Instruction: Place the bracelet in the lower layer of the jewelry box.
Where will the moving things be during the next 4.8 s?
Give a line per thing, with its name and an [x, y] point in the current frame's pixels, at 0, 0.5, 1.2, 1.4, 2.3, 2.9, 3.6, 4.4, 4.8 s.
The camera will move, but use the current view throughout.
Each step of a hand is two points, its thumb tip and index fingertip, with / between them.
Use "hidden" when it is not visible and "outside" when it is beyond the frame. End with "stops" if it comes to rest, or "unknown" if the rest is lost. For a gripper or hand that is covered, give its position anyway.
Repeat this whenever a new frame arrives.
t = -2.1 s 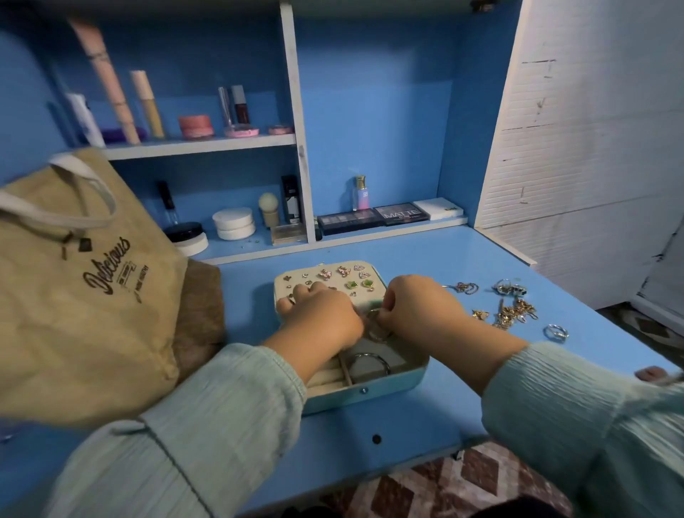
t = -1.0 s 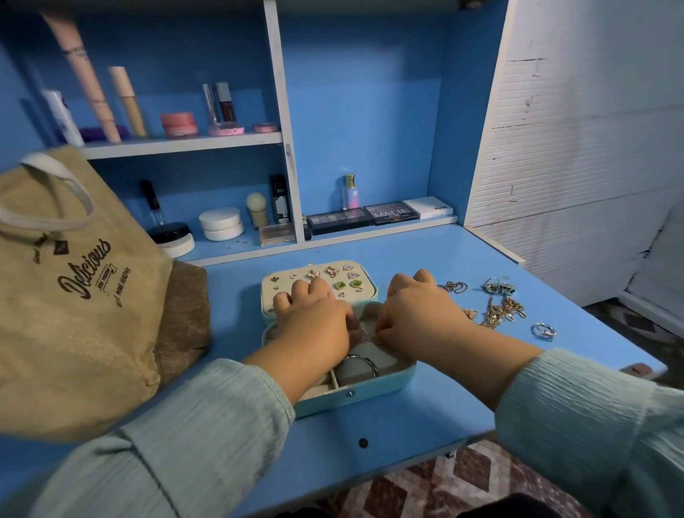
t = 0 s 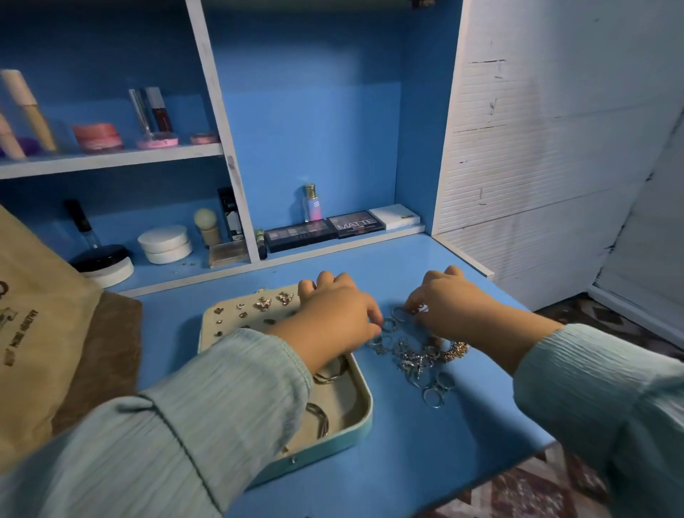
small silver hoop bracelet: hidden hidden [401, 372] [401, 372] [385, 367] [374, 368] [365, 347] [305, 355] [291, 368]
left hand: [387, 322]/[385, 319] [430, 349]/[431, 349] [399, 348]/[395, 349] [397, 348]/[374, 347] [382, 343]/[385, 352] [382, 335]/[386, 353] [364, 316]/[376, 331] [295, 338]/[299, 351] [273, 344]/[284, 359]
right hand: [412, 310]/[398, 306] [423, 312]/[415, 315] [438, 338]/[433, 341] [443, 343]/[439, 346] [446, 346]/[441, 349] [443, 348]/[436, 352] [425, 347]/[422, 352] [313, 332]/[307, 331] [290, 353]/[296, 360]

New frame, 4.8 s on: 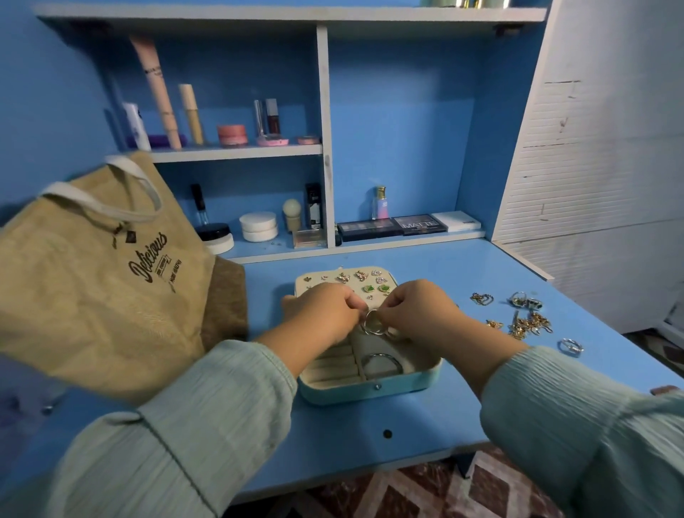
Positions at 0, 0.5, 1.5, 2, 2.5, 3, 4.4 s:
chunky silver ring: [571, 347] [571, 347] [571, 347] [570, 347] [569, 347] [553, 348] hidden
left hand: [360, 304]/[369, 316] [357, 318]/[352, 301] [357, 315]/[352, 296] [483, 324]/[480, 326] [504, 343]/[510, 334] [503, 360]/[492, 350] [459, 333]/[453, 337]
right hand: [373, 313]/[377, 319] [364, 311]/[384, 315] [379, 306]/[385, 314] [497, 332]/[498, 334] [601, 349]/[571, 333] [556, 342]/[542, 334] [497, 350]/[488, 337]

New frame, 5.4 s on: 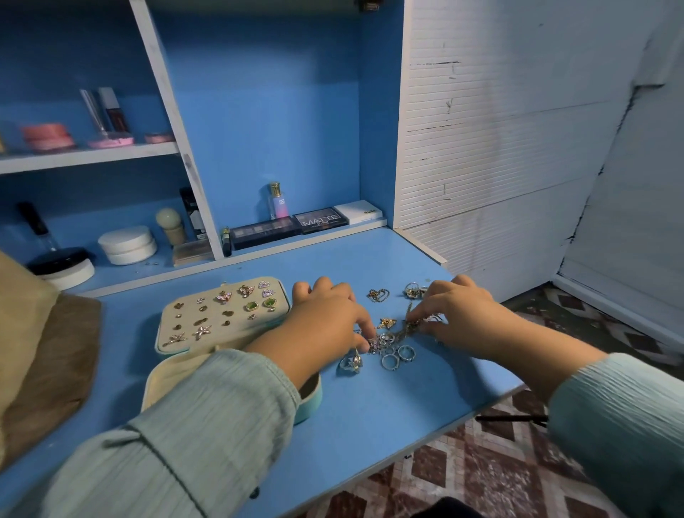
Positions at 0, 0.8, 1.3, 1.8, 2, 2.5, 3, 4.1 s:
tangled silver chain necklace: [382, 343] [396, 333] [389, 330] [368, 339] [365, 341] [361, 338] stops
gold link chain: [408, 326] [422, 312] [424, 310] [412, 312] [412, 312] [412, 312] hidden hidden
left hand: [377, 340]/[379, 328] [396, 329]/[403, 324] [402, 314]/[411, 308] [391, 327]/[389, 327] [387, 323]/[384, 324] [377, 309]/[377, 298] [352, 338]/[355, 322] [340, 320]/[338, 324]
right hand: [412, 320]/[396, 312] [454, 301]/[422, 305] [467, 307]/[428, 316] [449, 304]/[429, 309] [425, 314]/[426, 300] [418, 290]/[416, 291] [392, 320]/[379, 312] [376, 318]/[376, 322]

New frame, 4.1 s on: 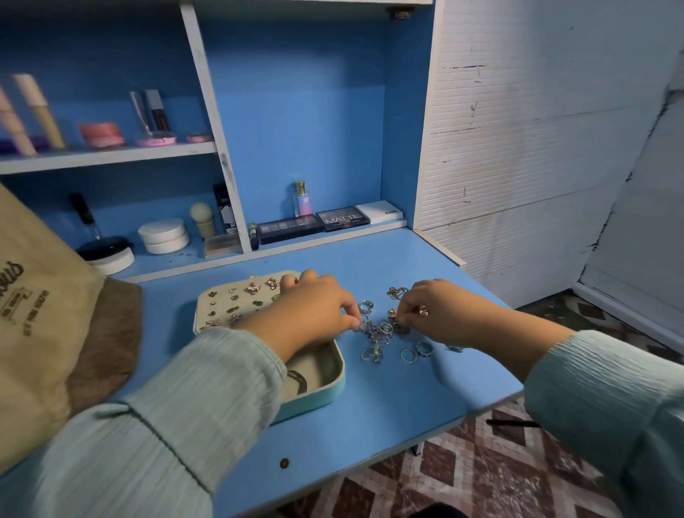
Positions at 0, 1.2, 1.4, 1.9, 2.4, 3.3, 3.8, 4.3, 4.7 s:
cream earring panel of jewelry box: [242, 301] [259, 301] [262, 304] [261, 302] [240, 284] [234, 342] [236, 362] [237, 357] [253, 343]
left hand: [363, 314]/[360, 318] [203, 296]/[202, 296] [202, 295]/[201, 286] [202, 293]/[203, 281] [180, 275]/[185, 270] [178, 347]/[186, 338] [171, 356]/[189, 344] [175, 351]/[195, 347] [250, 304]/[250, 318]
right hand: [397, 314]/[397, 318] [294, 272]/[291, 270] [276, 269]/[273, 271] [249, 268]/[252, 276] [263, 239]/[252, 237] [323, 318]/[308, 312] [320, 328]/[317, 332] [325, 325]/[320, 326] [347, 306]/[347, 315]

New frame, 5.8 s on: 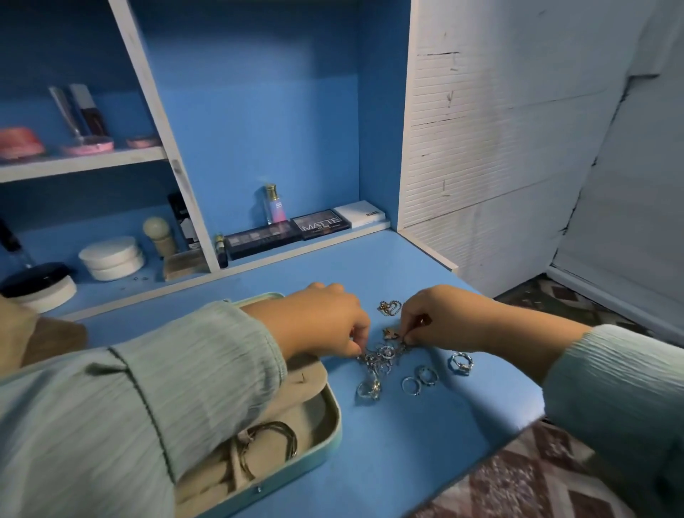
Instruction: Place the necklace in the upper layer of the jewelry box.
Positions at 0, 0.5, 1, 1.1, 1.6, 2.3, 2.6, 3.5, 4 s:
tangled silver chain necklace: [383, 357] [406, 327] [400, 336] [401, 328] [380, 284] [383, 280] [364, 288] [384, 248] [383, 288]
left hand: [367, 343]/[366, 342] [417, 312]/[409, 305] [393, 284]/[385, 284] [392, 269]/[385, 270] [351, 202]/[354, 198] [340, 152]/[343, 148] [349, 136]/[351, 132] [327, 91]/[335, 98] [312, 161]/[317, 172]
right hand: [405, 337]/[400, 340] [410, 290]/[404, 289] [410, 275]/[403, 272] [395, 297]/[391, 288] [390, 240]/[390, 248] [399, 259]/[405, 273] [366, 252]/[369, 244] [386, 142]/[378, 148] [369, 190]/[370, 205]

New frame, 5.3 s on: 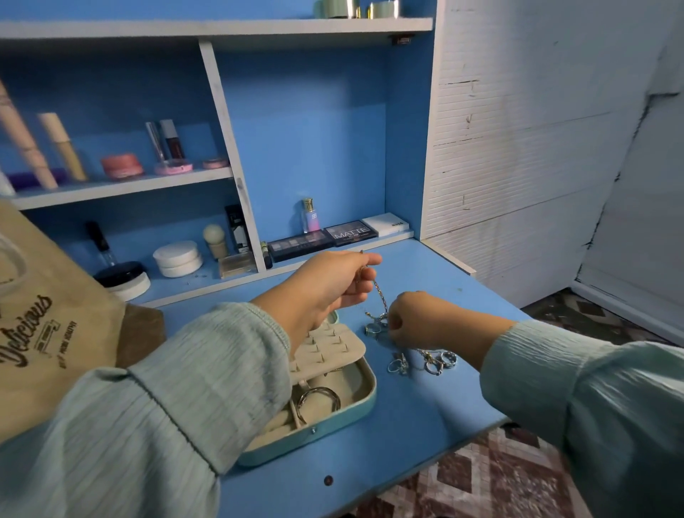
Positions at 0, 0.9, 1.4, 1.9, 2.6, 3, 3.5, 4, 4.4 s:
tangled silver chain necklace: [383, 308] [401, 283] [393, 294] [392, 295] [409, 286] [396, 272] [393, 300] [392, 295] [389, 289]
left hand: [367, 256]/[383, 259] [384, 205]/[397, 212] [379, 190]/[398, 196] [391, 189]/[410, 197] [382, 244]/[395, 249] [370, 258]/[386, 263] [370, 236]/[383, 248] [382, 215]/[402, 224] [370, 218]/[387, 224]
right hand: [387, 331]/[402, 337] [404, 181]/[402, 194] [403, 261]/[404, 255] [388, 286]/[387, 285] [413, 215]/[407, 224] [440, 168]/[433, 177] [426, 260]/[422, 265] [386, 298]/[390, 288] [382, 274]/[387, 279]

